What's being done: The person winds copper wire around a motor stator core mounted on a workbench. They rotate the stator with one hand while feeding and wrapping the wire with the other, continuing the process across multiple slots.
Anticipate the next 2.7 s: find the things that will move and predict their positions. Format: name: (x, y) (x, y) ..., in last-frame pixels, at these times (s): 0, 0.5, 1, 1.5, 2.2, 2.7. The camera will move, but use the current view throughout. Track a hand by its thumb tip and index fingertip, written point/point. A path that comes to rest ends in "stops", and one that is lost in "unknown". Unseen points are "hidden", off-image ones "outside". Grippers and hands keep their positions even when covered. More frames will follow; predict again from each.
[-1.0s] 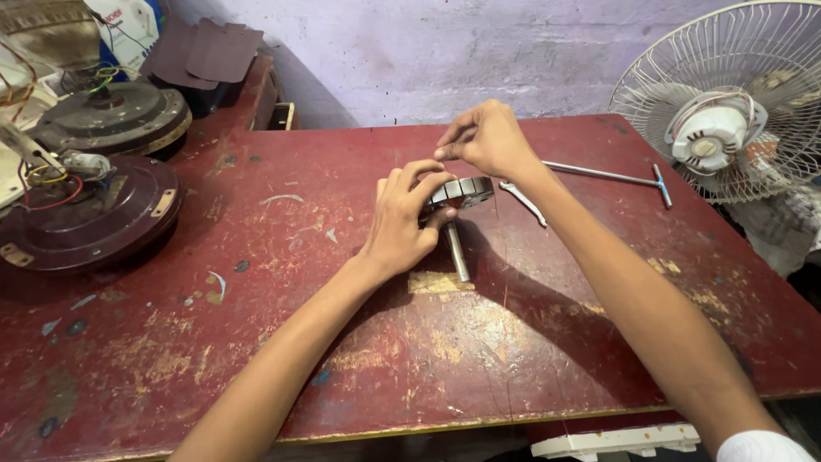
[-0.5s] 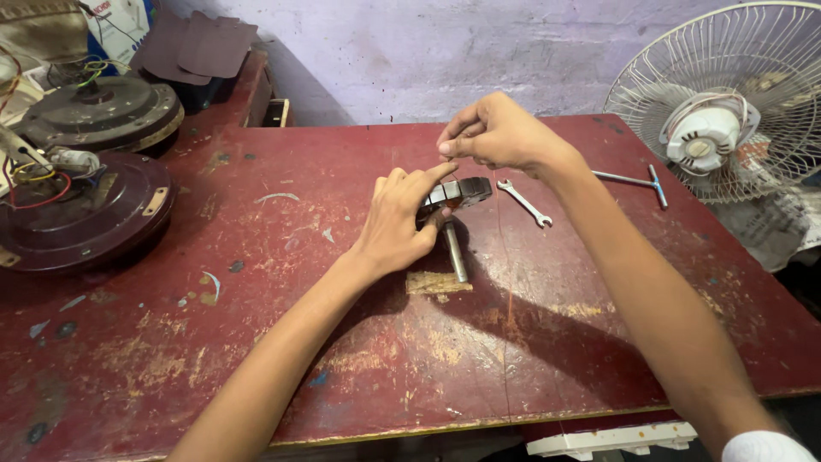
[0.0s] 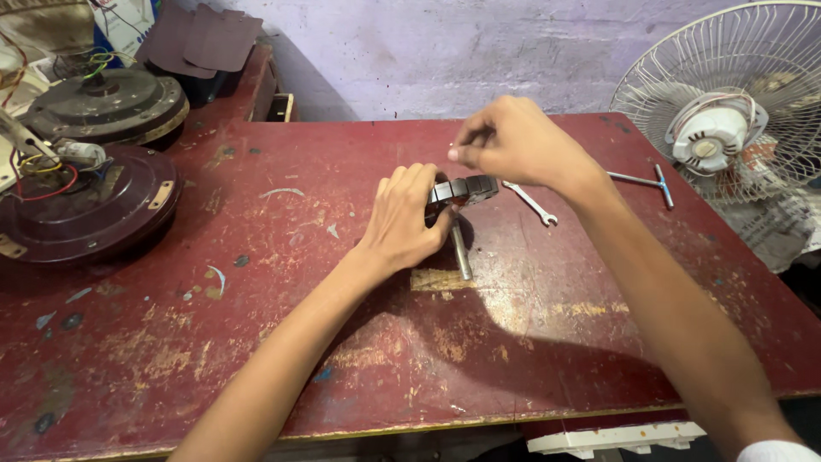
thin copper wire: (503, 237) (539, 244) (546, 264) (544, 266) (550, 257) (515, 236)
left hand: (448, 212)/(436, 186) (448, 208)/(443, 160) (448, 209)/(451, 175) stops
right hand: (456, 155)/(458, 150) (470, 186)/(475, 184) (481, 208)/(472, 211) (481, 229)/(477, 230) (495, 170)/(497, 159) (461, 158)/(467, 140)

